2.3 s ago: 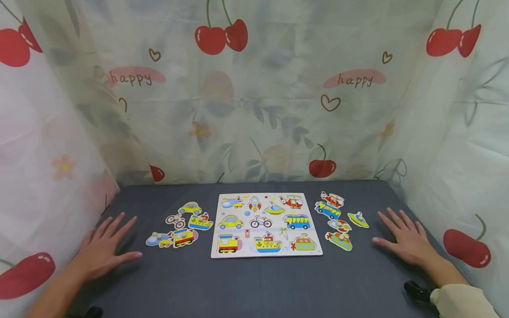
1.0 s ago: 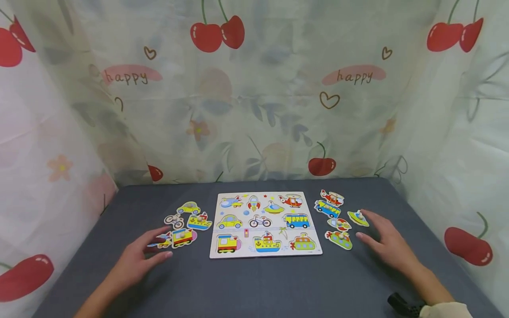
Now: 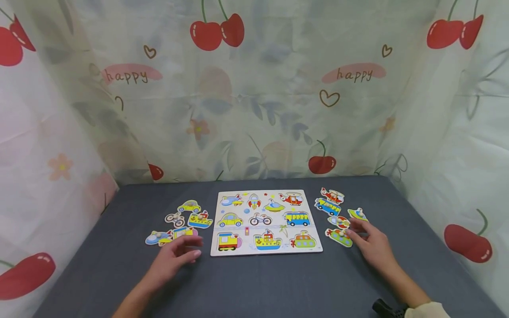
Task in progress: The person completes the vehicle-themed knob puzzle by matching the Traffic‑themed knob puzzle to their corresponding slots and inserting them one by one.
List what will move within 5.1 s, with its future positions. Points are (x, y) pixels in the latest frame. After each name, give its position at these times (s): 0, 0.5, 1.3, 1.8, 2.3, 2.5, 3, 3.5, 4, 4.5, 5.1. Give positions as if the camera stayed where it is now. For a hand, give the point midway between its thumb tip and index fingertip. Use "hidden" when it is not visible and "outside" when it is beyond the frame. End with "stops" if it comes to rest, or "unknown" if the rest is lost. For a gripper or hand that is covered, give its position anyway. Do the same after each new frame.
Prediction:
green submarine puzzle piece: (340, 237) (340, 237) (339, 237) (339, 237) (339, 237) (339, 236) (338, 232) (335, 230) (329, 230) (324, 232) (316, 237)
left hand: (204, 241) (212, 241) (215, 243) (218, 243) stops
right hand: (344, 222) (339, 225) (336, 230) (336, 231) (337, 231) (337, 231) (338, 227) (334, 223) (327, 223) (321, 226) (314, 229)

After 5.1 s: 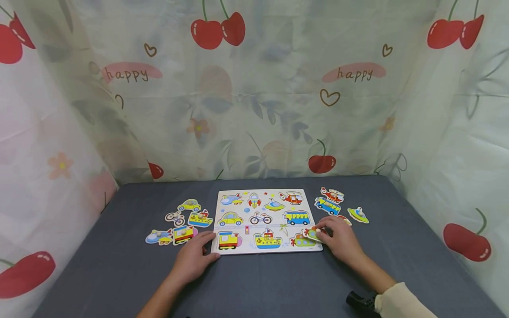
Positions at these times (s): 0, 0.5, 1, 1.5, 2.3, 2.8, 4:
green submarine puzzle piece: (316, 236) (310, 238) (307, 239) stops
right hand: (314, 228) (309, 232) (305, 233) (303, 233) (302, 233) stops

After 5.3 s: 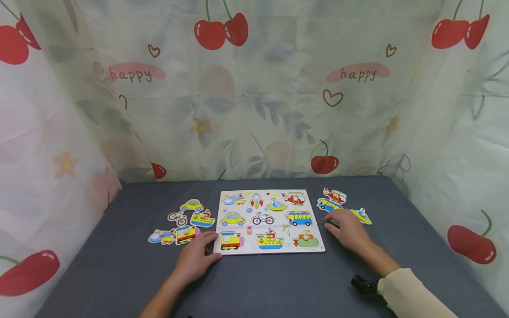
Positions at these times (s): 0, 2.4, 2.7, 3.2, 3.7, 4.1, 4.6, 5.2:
rocket puzzle piece: hidden (334, 218) (329, 214) (318, 210) (307, 205) (301, 203) (292, 202) (283, 201)
right hand: (322, 221) (331, 215) (326, 212) (316, 206) (306, 203) (300, 202) (294, 201) (283, 199)

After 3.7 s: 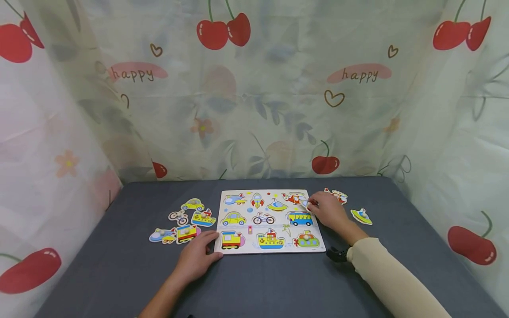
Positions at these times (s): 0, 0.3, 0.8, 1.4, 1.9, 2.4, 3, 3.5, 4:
rocket puzzle piece: (308, 205) (302, 203) (293, 202) (284, 201) (276, 201) (269, 202) (263, 202) (259, 201) (258, 200)
right hand: (306, 203) (301, 202) (294, 201) (283, 199) (276, 198) (269, 198) (265, 199) (263, 199) (260, 199)

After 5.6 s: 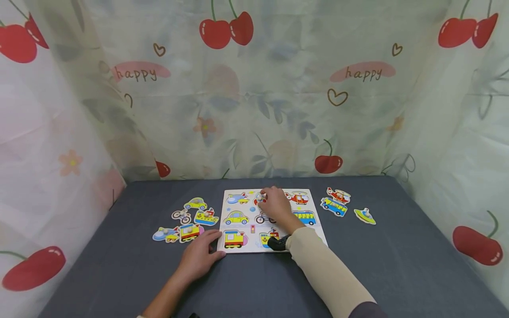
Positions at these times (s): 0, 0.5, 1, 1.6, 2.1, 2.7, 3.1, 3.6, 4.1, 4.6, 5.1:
right hand: (259, 198) (260, 202) (276, 206) (295, 218) (312, 215) (324, 207) (328, 204) (330, 203) (330, 203) (328, 203) (325, 204)

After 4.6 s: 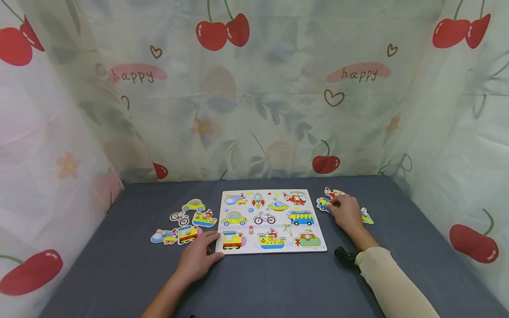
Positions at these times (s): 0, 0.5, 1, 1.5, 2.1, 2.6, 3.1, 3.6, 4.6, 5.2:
blue and yellow bus puzzle piece: (327, 206) (323, 208) (319, 209) (315, 211) (309, 213) (306, 214) (302, 215) stops
right hand: (326, 203) (323, 204) (317, 206) (311, 208) (306, 211) (302, 211) (299, 212) stops

